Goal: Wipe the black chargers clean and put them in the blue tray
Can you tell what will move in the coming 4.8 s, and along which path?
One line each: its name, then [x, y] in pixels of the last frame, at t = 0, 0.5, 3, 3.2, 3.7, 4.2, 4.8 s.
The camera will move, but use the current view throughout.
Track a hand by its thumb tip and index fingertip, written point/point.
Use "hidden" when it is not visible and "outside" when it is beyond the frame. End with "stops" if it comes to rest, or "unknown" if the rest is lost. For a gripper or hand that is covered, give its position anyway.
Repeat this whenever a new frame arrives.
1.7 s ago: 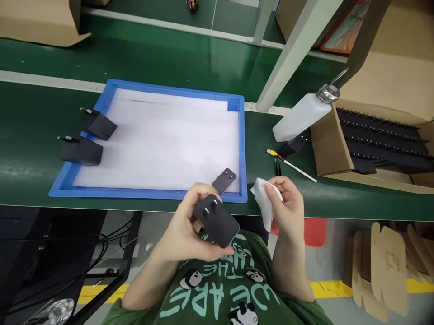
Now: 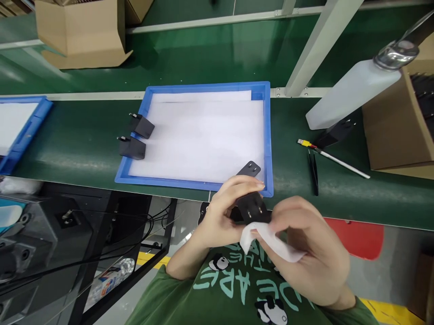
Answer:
black charger: [252, 209] [257, 212] [234, 200] [236, 206] [222, 177] [224, 176] [232, 183]
white wiping cloth: [270, 241] [269, 238] [308, 228] [306, 229] [306, 226] [304, 224] [289, 210]
left hand: [273, 238]/[264, 191] [275, 242]/[273, 194] [254, 235]/[242, 178] [257, 243]/[245, 180] [233, 196]/[235, 153] [245, 211]/[239, 151] [257, 229]/[245, 161]
right hand: [262, 230]/[273, 234] [259, 229]/[275, 226] [326, 217]/[343, 219] [322, 220]/[338, 221] [323, 209]/[334, 214] [320, 206]/[325, 208] [304, 197]/[306, 183]

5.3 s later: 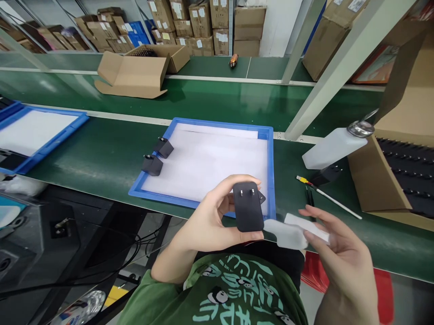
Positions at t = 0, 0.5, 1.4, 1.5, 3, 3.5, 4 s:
black charger: [248, 207] [257, 217] [267, 231] [269, 235] [264, 233] [260, 238] [259, 230]
white wiping cloth: [293, 233] [320, 267] [277, 259] [281, 259] [331, 225] [318, 221] [286, 231]
left hand: [262, 242]/[261, 187] [267, 247]/[272, 197] [281, 272]/[288, 224] [280, 271]/[287, 223] [271, 262]/[277, 212] [270, 262]/[275, 217] [271, 257]/[275, 210]
right hand: [303, 231]/[306, 213] [333, 268]/[314, 257] [277, 253]/[299, 248] [274, 257]/[297, 249] [338, 215]/[351, 231] [331, 214]/[330, 214] [282, 253]/[271, 242]

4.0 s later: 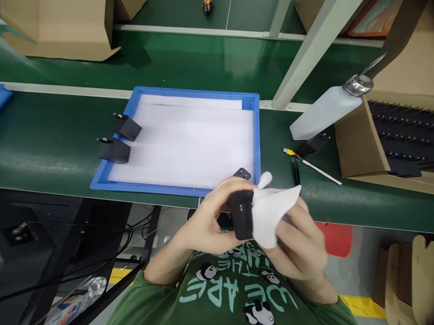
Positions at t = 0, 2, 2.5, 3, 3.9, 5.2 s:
black charger: [242, 214] [238, 203] [243, 206] [248, 220] [249, 229] [244, 201]
white wiping cloth: [271, 210] hidden [302, 193] [294, 209] [301, 204] [296, 206]
left hand: [255, 239]/[259, 191] [253, 224]/[250, 179] [253, 222]/[254, 181] [257, 239]/[264, 196] [263, 258]/[267, 204] [265, 242]/[252, 190]

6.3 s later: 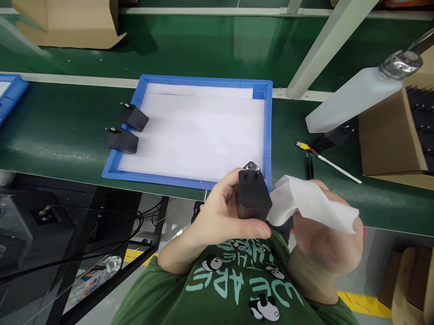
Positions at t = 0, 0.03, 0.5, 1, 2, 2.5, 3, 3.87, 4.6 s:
black charger: [254, 195] [254, 195] [258, 198] [262, 201] [281, 212] [282, 216] [283, 210] [269, 203] [274, 205]
white wiping cloth: [309, 202] [310, 202] [269, 233] [298, 212] [261, 222] [259, 222] [259, 219] [291, 198] [306, 236]
left hand: [271, 240]/[260, 187] [272, 240]/[260, 188] [280, 228]/[268, 193] [290, 237]/[277, 188] [289, 247]/[293, 182] [287, 259]/[299, 190] [288, 245]/[297, 179] [293, 240]/[280, 170] [285, 239]/[295, 190]
right hand: [329, 210]/[318, 200] [329, 211]/[320, 201] [278, 236]/[263, 216] [284, 221]/[291, 205] [283, 207]/[275, 213] [291, 207]/[281, 215] [283, 204]/[280, 215] [302, 184]/[283, 181] [304, 241]/[291, 251]

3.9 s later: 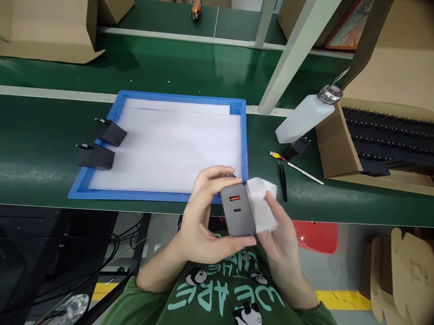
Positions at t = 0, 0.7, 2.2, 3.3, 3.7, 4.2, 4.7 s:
black charger: [237, 209] [245, 211] [232, 199] [226, 195] stops
white wiping cloth: [262, 203] [264, 233] [263, 158] stops
black tweezers: [283, 180] [283, 180] [283, 180] [273, 241] [271, 238] [267, 231] [268, 226]
left hand: [259, 241]/[244, 180] [256, 242]/[259, 196] [240, 215]/[232, 179] [234, 202]/[223, 176] [233, 197]/[224, 175] stops
right hand: [272, 189]/[258, 188] [272, 241]/[259, 251] [265, 184]/[261, 166] [259, 227]/[257, 235] [259, 227]/[255, 233] [257, 223]/[252, 229] [261, 221]/[253, 226]

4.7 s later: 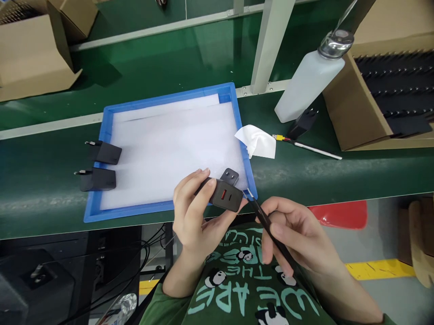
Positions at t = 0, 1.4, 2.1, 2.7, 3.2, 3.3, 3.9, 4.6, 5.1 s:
black charger: [225, 195] [214, 196] [228, 197] [221, 209] [220, 210] [221, 209] [222, 205] [219, 206] [220, 209]
black tweezers: [275, 235] [290, 162] [304, 160] [287, 211] [275, 210] [275, 210] [272, 203] [287, 203] [272, 210]
left hand: [235, 196]/[215, 180] [228, 195]/[203, 180] [246, 202]/[217, 177] [242, 197]/[219, 186] [238, 198]/[217, 186] [237, 197]/[216, 187] [233, 194]/[219, 184] [237, 195]/[216, 184] [238, 198]/[217, 186]
right hand: [268, 223]/[262, 226] [284, 164]/[287, 173] [289, 157]/[289, 151] [284, 219]/[284, 215] [274, 219]/[273, 210] [273, 217]/[275, 211] [274, 212]/[270, 212] [280, 207]/[281, 202] [265, 217]/[269, 208]

